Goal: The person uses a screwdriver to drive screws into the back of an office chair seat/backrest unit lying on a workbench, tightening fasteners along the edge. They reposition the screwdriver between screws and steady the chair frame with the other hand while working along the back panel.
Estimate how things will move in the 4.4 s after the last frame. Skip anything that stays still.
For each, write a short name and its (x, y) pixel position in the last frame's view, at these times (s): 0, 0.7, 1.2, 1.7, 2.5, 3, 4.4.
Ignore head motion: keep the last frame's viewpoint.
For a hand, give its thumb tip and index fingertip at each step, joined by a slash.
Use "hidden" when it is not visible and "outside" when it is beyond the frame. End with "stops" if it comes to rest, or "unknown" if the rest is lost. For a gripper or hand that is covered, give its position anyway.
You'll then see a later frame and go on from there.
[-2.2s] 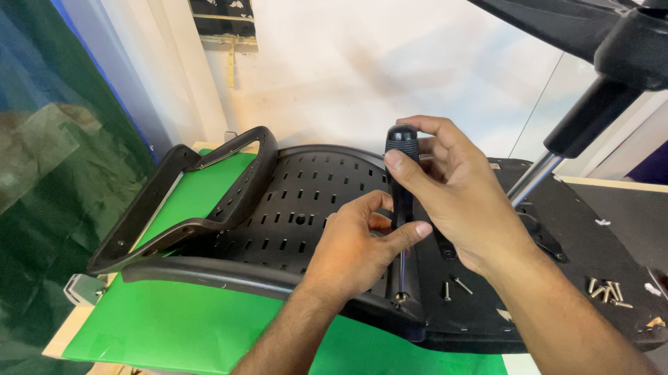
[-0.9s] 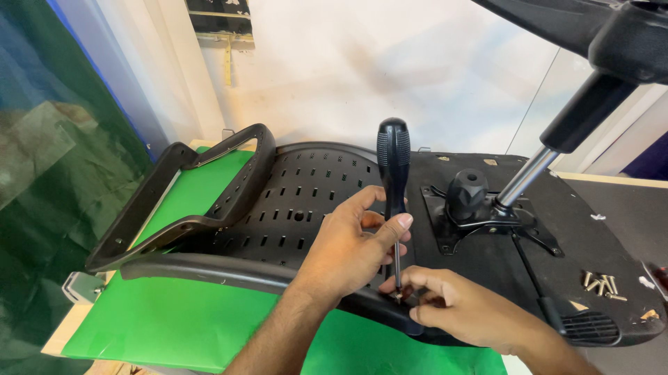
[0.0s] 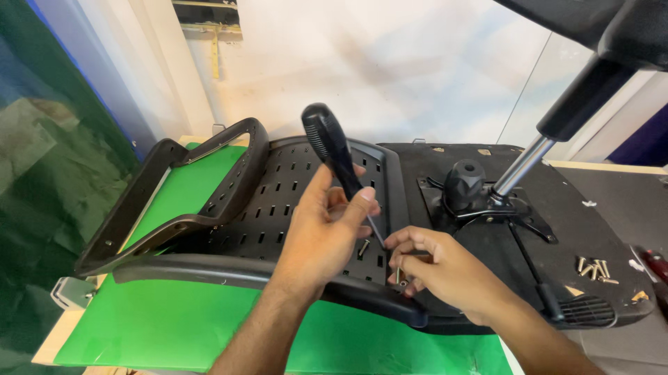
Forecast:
black-handled screwdriver: (342, 169) (327, 190) (304, 191) (294, 194) (344, 183) (276, 170) (198, 197)
black perforated chair backrest: (287, 217) (287, 217) (278, 213) (308, 207) (331, 197) (318, 190) (337, 193)
long metal screw: (398, 274) (371, 261) (419, 207) stops
left hand: (368, 193)/(362, 175) (345, 210)/(344, 203) (302, 209)/(295, 202) (290, 214)/(279, 207) (341, 207)/(337, 203) (288, 190)/(282, 179) (219, 210)/(217, 193)
right hand: (397, 259)/(387, 253) (383, 256)/(380, 243) (407, 270)/(419, 273) (440, 256)/(438, 250) (468, 201)/(472, 207) (301, 236)/(306, 202) (185, 194)/(178, 150)

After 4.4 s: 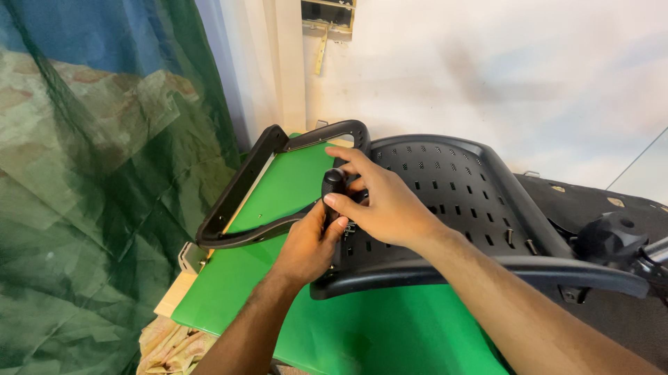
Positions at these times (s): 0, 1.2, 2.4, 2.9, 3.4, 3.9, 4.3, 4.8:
black-handled screwdriver: (333, 203) (341, 196) (339, 210) (343, 213) (342, 210) stops
small silver screw: (331, 270) (333, 268) hidden (340, 279) stops
left hand: (346, 219)/(342, 200) (346, 218)/(340, 218) (350, 238)/(342, 234) (347, 230)/(343, 223) (352, 229)/(336, 228) (349, 228)/(343, 233) (352, 225)/(333, 234) (350, 224)/(350, 216)
right hand: (333, 201)/(330, 154) (331, 185)/(343, 162) (335, 196)/(331, 177) (338, 184)/(334, 168) (339, 186)/(339, 171) (340, 186)/(337, 172) (343, 180)/(339, 167) (340, 177)/(338, 169)

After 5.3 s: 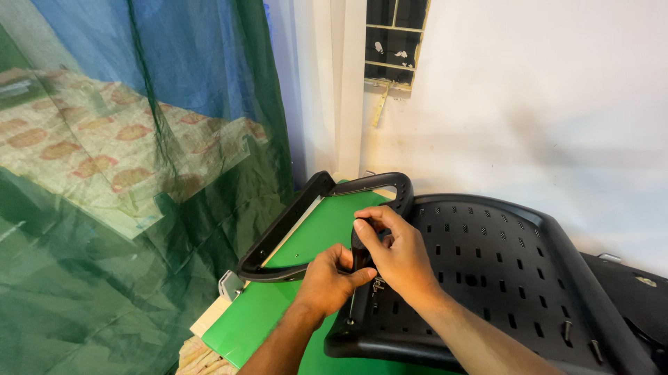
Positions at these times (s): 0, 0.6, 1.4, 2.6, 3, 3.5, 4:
left hand: (373, 274)/(352, 272) (370, 271)/(348, 271) (365, 271)/(359, 268) (374, 277)/(350, 272) (373, 272)/(370, 268) (372, 276)/(348, 274) (369, 274)/(372, 269)

